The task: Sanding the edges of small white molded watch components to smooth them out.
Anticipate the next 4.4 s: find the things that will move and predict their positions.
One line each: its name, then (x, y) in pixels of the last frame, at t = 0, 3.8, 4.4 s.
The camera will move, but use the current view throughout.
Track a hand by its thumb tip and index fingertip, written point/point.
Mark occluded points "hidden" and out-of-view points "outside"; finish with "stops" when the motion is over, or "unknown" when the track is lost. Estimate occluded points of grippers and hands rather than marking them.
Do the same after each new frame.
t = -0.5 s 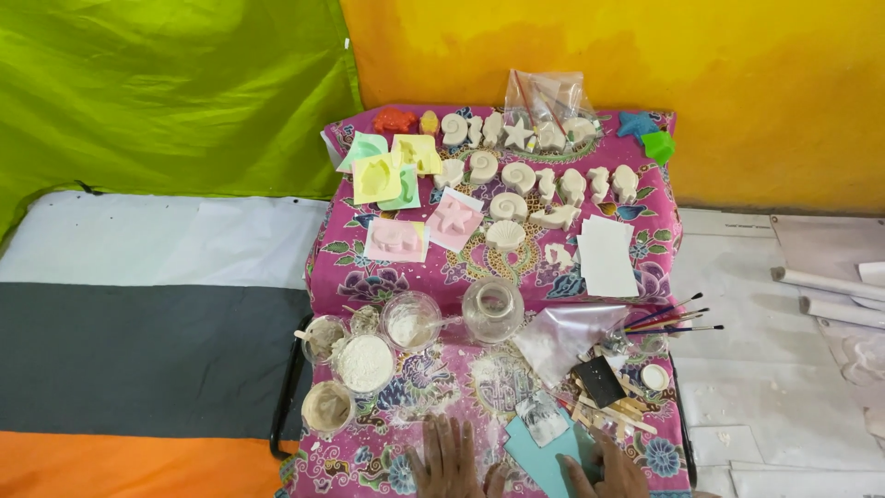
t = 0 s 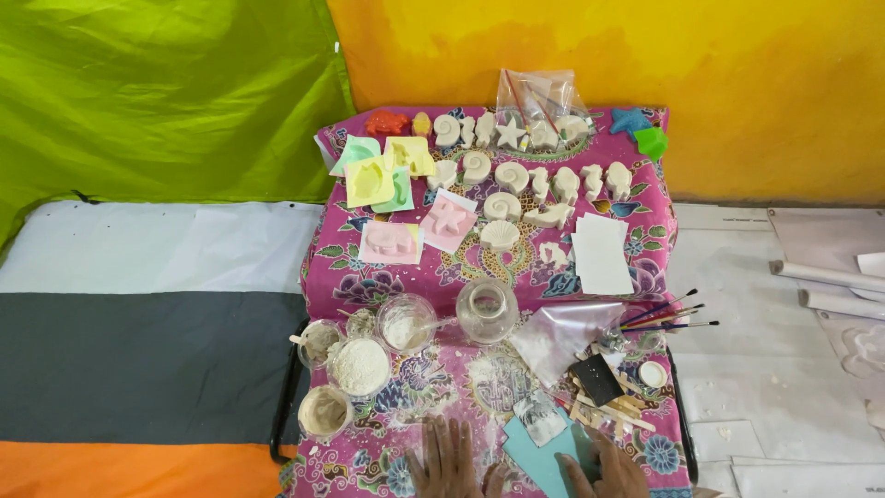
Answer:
white molded plaster fish: (485, 129) (560, 283) (558, 415)
left hand: (500, 468)/(462, 425) (518, 479)/(489, 444) (558, 452)/(545, 398)
right hand: (562, 461)/(589, 431) (618, 271)/(545, 285) (625, 415)/(559, 434)

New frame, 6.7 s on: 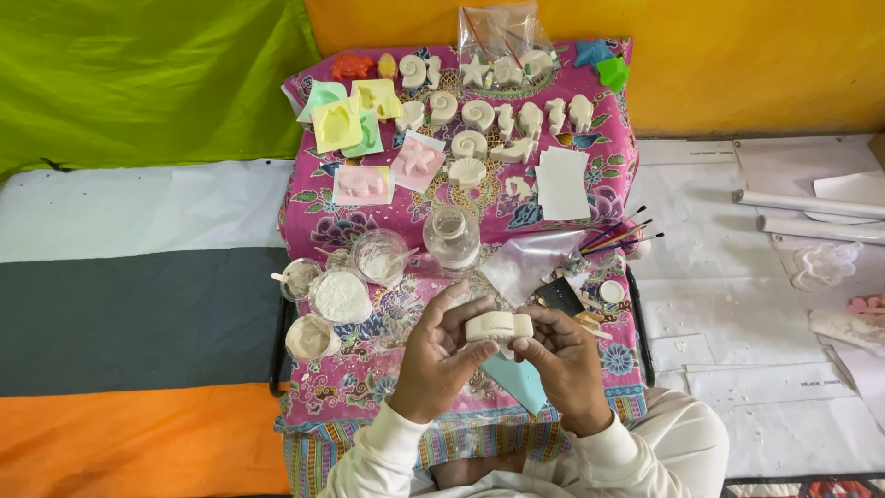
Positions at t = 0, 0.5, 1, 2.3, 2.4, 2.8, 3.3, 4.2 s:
white molded plaster fish: (498, 328) (491, 333) (489, 329) (490, 338) (492, 338) (490, 341) (497, 333) (514, 198)
left hand: (494, 352)/(468, 282) (472, 325)/(484, 306) (495, 347)/(492, 310) (487, 348)/(479, 307) (491, 352)/(479, 306) (491, 354)/(471, 305) (497, 361)/(488, 310) (471, 356)/(462, 325)
right hand: (517, 344)/(520, 313) (508, 380)/(520, 312) (503, 345)/(500, 328) (517, 350)/(521, 300) (514, 347)/(521, 300) (510, 350)/(518, 303) (513, 355)/(510, 319) (503, 220)/(511, 178)

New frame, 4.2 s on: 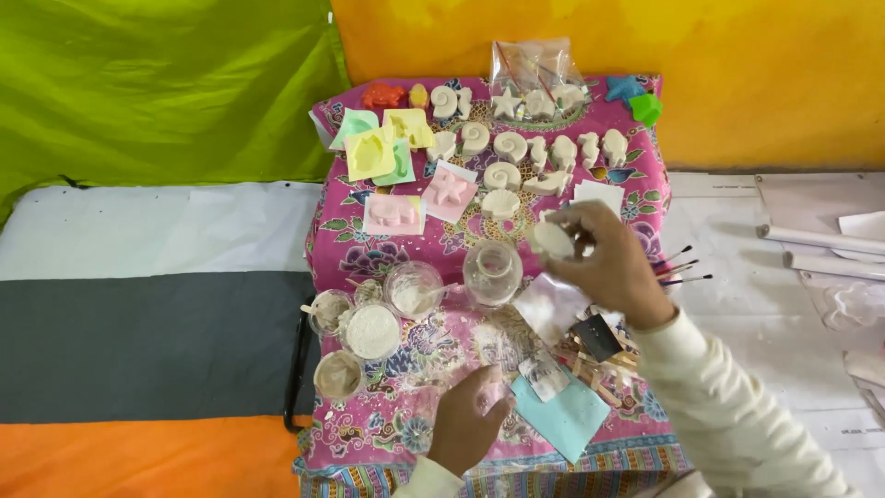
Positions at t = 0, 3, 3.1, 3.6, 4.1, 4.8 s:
white molded plaster fish: (553, 241) (474, 116) stops
white molded plaster fish: (563, 152) (556, 138) (566, 131) (599, 221) (562, 322) (556, 369)
left hand: (508, 404)/(495, 369) (518, 402)/(488, 383) (520, 401)/(488, 381) (517, 404)/(488, 374) (527, 371)/(523, 328) (522, 375)/(539, 359)
right hand: (546, 264)/(554, 222) (550, 146)/(577, 150) (563, 131)/(577, 149) (621, 227)/(578, 224) (568, 355)/(577, 311) (560, 402)/(572, 352)

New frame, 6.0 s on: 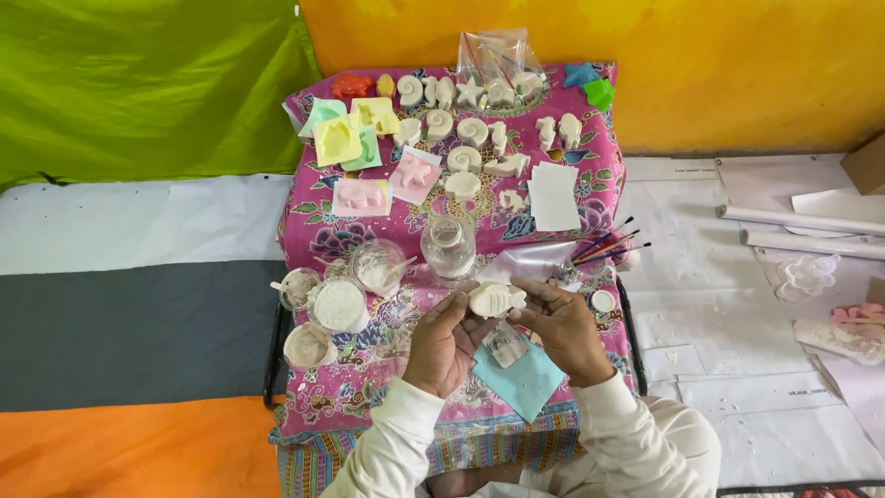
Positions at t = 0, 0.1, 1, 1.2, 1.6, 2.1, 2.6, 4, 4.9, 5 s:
white molded plaster fish: (495, 300) (495, 300) (492, 301) (490, 308) (490, 313) (490, 316) (493, 319) (462, 347) (465, 309) (465, 308)
small gray sandpaper piece: (506, 344) (506, 344) (506, 344) (506, 344) (506, 344) (506, 344) (506, 344) (516, 344) (506, 312) (506, 313)
left hand: (462, 297)/(473, 282) (464, 295)/(474, 281) (466, 293)/(468, 290) (477, 300)/(473, 300) (475, 300)/(468, 307) (475, 299)/(469, 309) (456, 319)/(467, 314) (441, 338)/(457, 322) (450, 310)/(463, 280) (448, 308)/(462, 278)
right hand: (507, 317)/(515, 279) (503, 314)/(511, 281) (507, 303)/(502, 291) (499, 303)/(493, 306) (504, 308)/(495, 321) (504, 308)/(497, 323) (509, 327)/(507, 316) (503, 347)/(514, 343) (493, 313)/(499, 304) (492, 317)/(504, 308)

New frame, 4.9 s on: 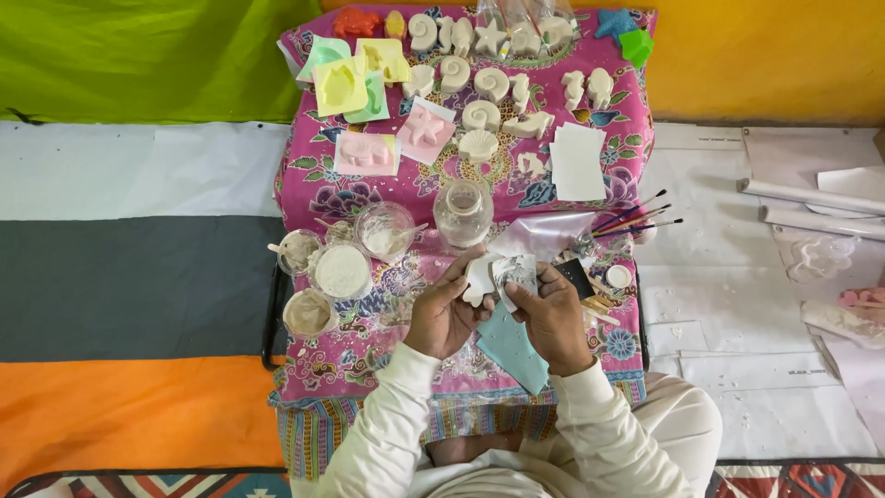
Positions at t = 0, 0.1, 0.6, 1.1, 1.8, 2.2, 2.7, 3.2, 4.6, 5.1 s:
white molded plaster fish: (478, 278) (479, 277) (473, 273) (478, 293) (475, 287) (475, 292) (473, 298) (473, 299) (481, 306) (476, 313)
small gray sandpaper piece: (516, 279) (516, 280) (511, 287) (520, 291) (500, 284) (498, 278) (499, 281) (495, 278) (491, 279) (484, 286)
left hand: (462, 279)/(476, 247) (460, 277)/(476, 245) (502, 304)/(474, 249) (458, 297)/(478, 265) (455, 287)/(474, 270) (460, 293)/(472, 270) (460, 294)/(470, 272) (462, 297)/(470, 275) (469, 306)/(475, 285) (469, 304)/(475, 286)
right hand: (509, 284)/(516, 274) (508, 288)/(520, 279) (525, 315)/(527, 262) (528, 294)/(526, 286) (507, 287)/(504, 294) (501, 285)/(503, 290) (503, 282)/(505, 284) (489, 277)/(498, 279) (484, 284)/(506, 302) (484, 284)/(505, 303)

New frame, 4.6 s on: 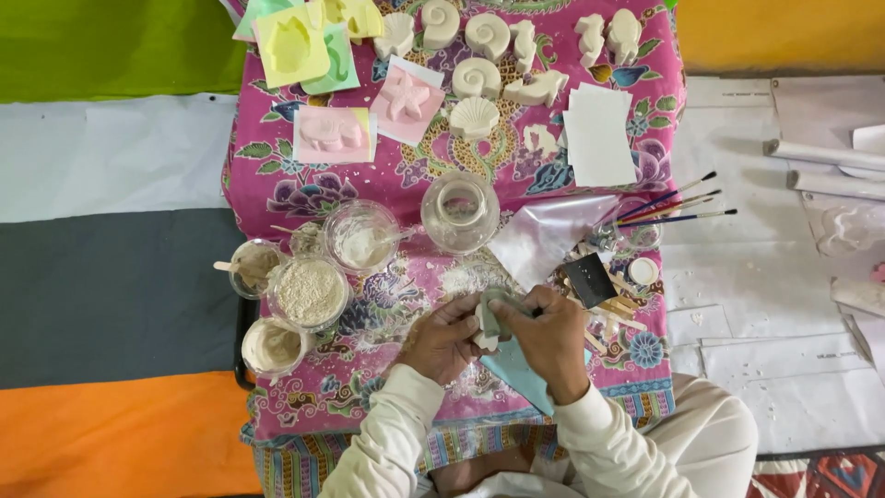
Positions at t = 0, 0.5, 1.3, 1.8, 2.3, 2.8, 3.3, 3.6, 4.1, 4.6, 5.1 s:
white molded plaster fish: (487, 322) (482, 332) (487, 329) (493, 328) (482, 304) (485, 301) (475, 298) (476, 305) (476, 314) (477, 317) (478, 323)
small gray sandpaper piece: (503, 307) (494, 317) (498, 312) (511, 302) (547, 290) (518, 286) (498, 302) (497, 304) (498, 317) (492, 321) (489, 327)
left hand: (473, 323)/(478, 296) (473, 322)/(480, 300) (481, 326)/(485, 303) (480, 328)/(482, 304) (462, 306)/(473, 277) (467, 319)/(481, 278) (449, 297)/(481, 279) (453, 307)/(479, 285) (459, 314)/(480, 290) (460, 319)/(482, 295) (464, 320)/(486, 301)
right hand: (492, 304)/(520, 326) (491, 304)/(519, 327) (494, 303)/(523, 329) (502, 300)/(530, 326) (557, 292)/(558, 275) (530, 311)/(533, 293) (509, 329)/(501, 299) (506, 333)/(499, 305) (507, 339)/(500, 315) (499, 343)/(491, 319) (498, 345)/(490, 322)

